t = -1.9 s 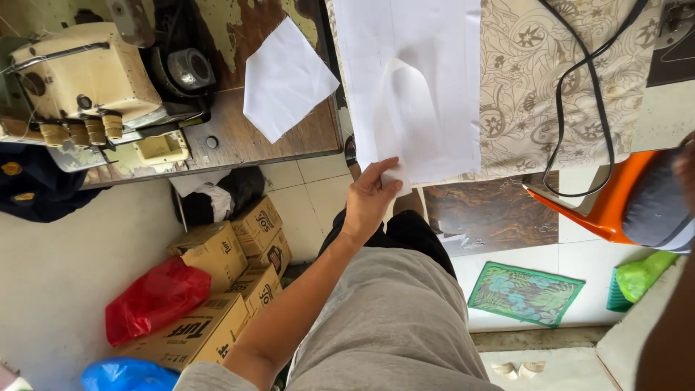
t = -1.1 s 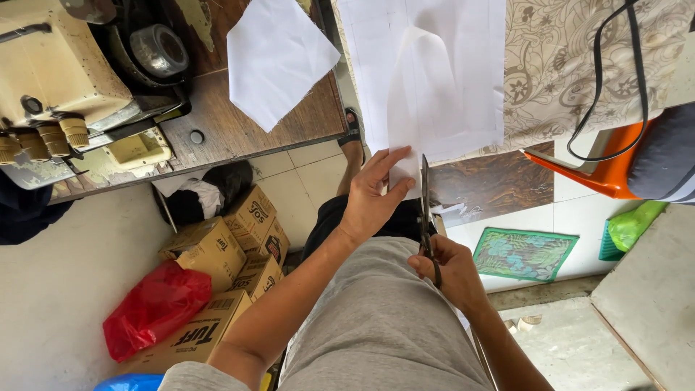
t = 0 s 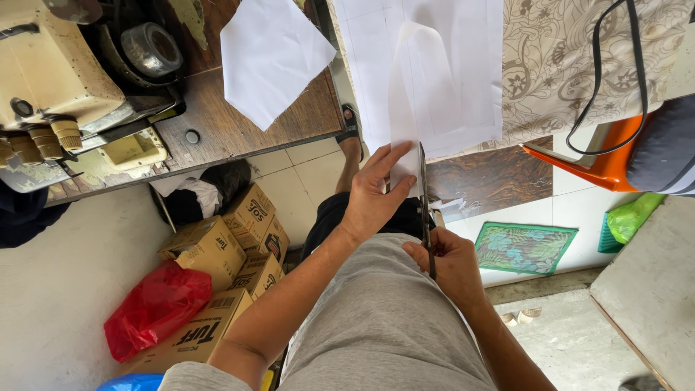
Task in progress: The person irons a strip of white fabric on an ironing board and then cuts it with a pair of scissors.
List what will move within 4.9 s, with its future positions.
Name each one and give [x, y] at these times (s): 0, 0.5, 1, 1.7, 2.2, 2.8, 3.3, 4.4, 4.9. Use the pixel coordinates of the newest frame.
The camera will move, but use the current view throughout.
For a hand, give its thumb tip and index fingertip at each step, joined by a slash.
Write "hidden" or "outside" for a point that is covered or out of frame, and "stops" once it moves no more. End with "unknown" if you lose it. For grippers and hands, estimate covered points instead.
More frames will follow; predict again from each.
metal scissors with black handles: [426, 215] [425, 214] [426, 218] [426, 217] [426, 218] [428, 217] [428, 218] [475, 213] outside
right hand: [406, 247]/[418, 254] [407, 245]/[419, 256] [406, 249]/[417, 260] [407, 248]/[422, 261] [407, 251]/[422, 262] [409, 249]/[424, 264] [408, 250]/[424, 264] [455, 227]/[452, 241] outside/[690, 113]

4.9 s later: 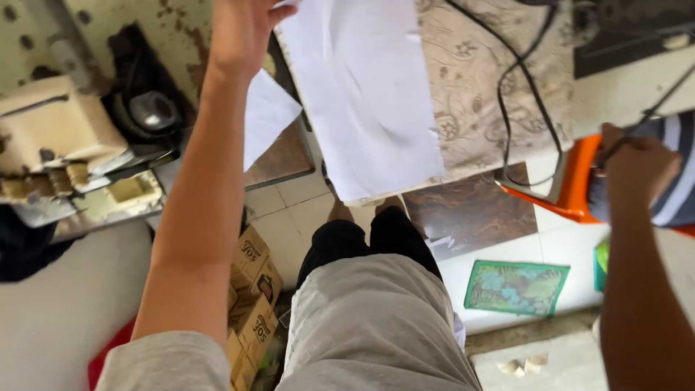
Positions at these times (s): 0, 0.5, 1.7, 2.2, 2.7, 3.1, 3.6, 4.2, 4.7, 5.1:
metal scissors with black handles: [643, 119] [626, 106] hidden hidden hidden hidden hidden [644, 94] stops
black and chrome clothes iron: hidden [544, 2] [544, 2] [544, 2] [544, 2] [544, 2] [544, 2] [544, 2] [531, 63] [448, 199]
narrow white fabric strip: [342, 94] [339, 84] [346, 56] [358, 63] [350, 49] [328, 33] [328, 30] [352, 35] stops
right hand: [599, 132]/[598, 152] [621, 107]/[621, 122] [382, 168]/[384, 171] [384, 172]/[382, 181] [385, 171]/[383, 185] [378, 171]/[372, 197] [379, 169]/[373, 194] [482, 73]/[535, 58] [536, 53]/[553, 60] [417, 220]/[440, 180]

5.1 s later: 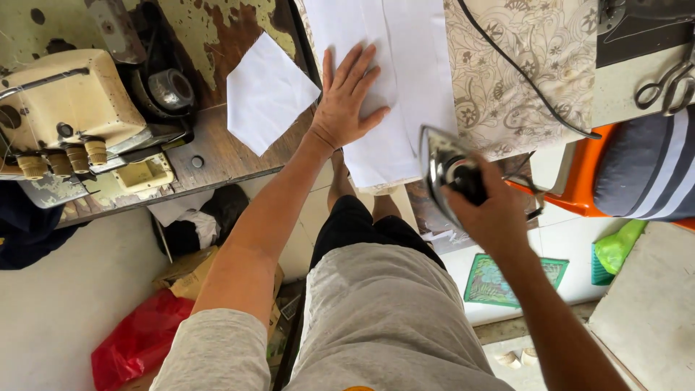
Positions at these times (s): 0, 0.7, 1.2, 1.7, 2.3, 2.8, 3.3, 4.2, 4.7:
black and chrome clothes iron: [462, 182] [419, 169] [416, 156] [415, 155] [414, 158] [416, 167] [415, 141] [397, 27] outside
narrow white fabric strip: [400, 49] [400, 49] [400, 49] [400, 49] outside outside outside [357, 19] [363, 33]
left hand: [391, 106]/[380, 72] [388, 96]/[380, 68] [388, 73]/[387, 38] outside outside outside outside outside [287, 73]/[283, 55]
right hand: [446, 195]/[469, 155] [402, 179]/[430, 153] [398, 159]/[427, 136] [396, 158]/[425, 137] [395, 156]/[427, 135] [395, 160]/[427, 139] [391, 131]/[423, 114] outside outside

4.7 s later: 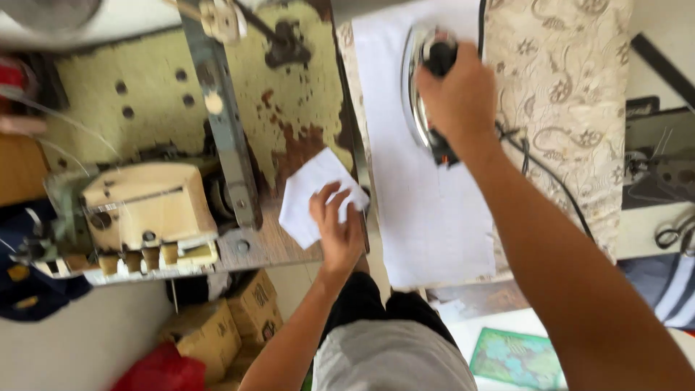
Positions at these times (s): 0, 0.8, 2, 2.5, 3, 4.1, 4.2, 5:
black and chrome clothes iron: [434, 87] [443, 161] [447, 273] [447, 275] [448, 259] [444, 176] [443, 171] [455, 228]
left hand: [348, 202]/[348, 190] [239, 268]/[250, 269] [243, 261]/[250, 268] [243, 262]/[251, 269] [242, 263]/[250, 268] [243, 261]/[251, 267] [243, 261]/[250, 267] [265, 284]/[255, 282]
right hand: [419, 72]/[444, 64] [429, 143]/[455, 132] [433, 261]/[467, 242] [438, 259]/[453, 236] [435, 244]/[463, 220] [431, 154]/[463, 128] [430, 149]/[461, 123] [439, 215]/[465, 189]

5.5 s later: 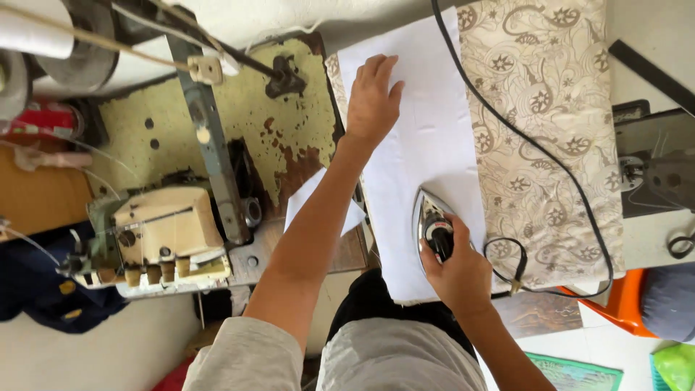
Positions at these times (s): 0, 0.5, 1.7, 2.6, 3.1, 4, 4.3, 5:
black and chrome clothes iron: [439, 237] [434, 235] [421, 179] [426, 200] [415, 154] [407, 114] [403, 86] [408, 119]
narrow white fabric strip: [413, 168] [409, 156] [402, 117] [409, 136] [396, 97] [416, 179] stops
left hand: [396, 88]/[393, 67] [399, 90]/[395, 89] [402, 68]/[394, 71] [396, 32]/[385, 19] [392, 72]/[386, 71] [347, 126]/[351, 120] [310, 270]/[301, 264] [256, 280]/[268, 282]
right hand: [422, 244]/[447, 216] [418, 241]/[444, 213] [405, 181]/[432, 155] [410, 205]/[438, 180] [401, 152]/[426, 128] [386, 95]/[416, 72] [378, 68]/[407, 43] [388, 92]/[408, 77]

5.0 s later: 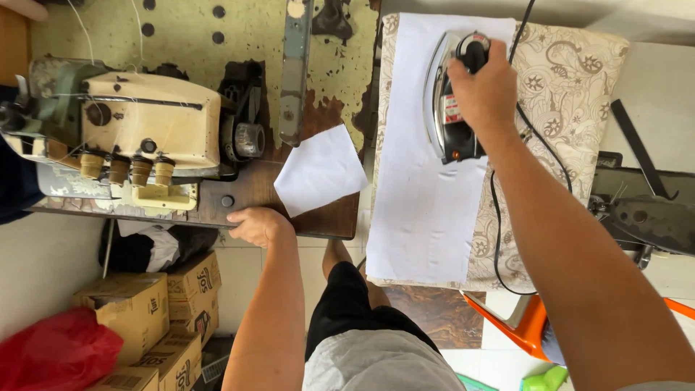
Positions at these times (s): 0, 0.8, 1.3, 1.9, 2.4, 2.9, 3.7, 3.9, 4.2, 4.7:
black and chrome clothes iron: [458, 96] [463, 76] [453, 135] [459, 85] [440, 247] [429, 273] [438, 204] [440, 218] [436, 267] [436, 265]
left hand: [229, 220]/[235, 228] [230, 217]/[237, 229] [231, 215]/[238, 226] [230, 215]/[238, 226] [234, 213]/[242, 225] [344, 251]/[330, 236] [482, 229]/[496, 215] [482, 249]/[490, 231] [408, 291]/[404, 274] [366, 266]/[360, 251]
right hand: [453, 61]/[474, 56] [461, 34]/[476, 32] [442, 108]/[472, 94] [461, 45]/[476, 42] [427, 230]/[453, 217] [418, 254]/[446, 237] [425, 249]/[435, 222] [427, 246]/[431, 216] [429, 286]/[425, 251] [428, 282]/[425, 251]

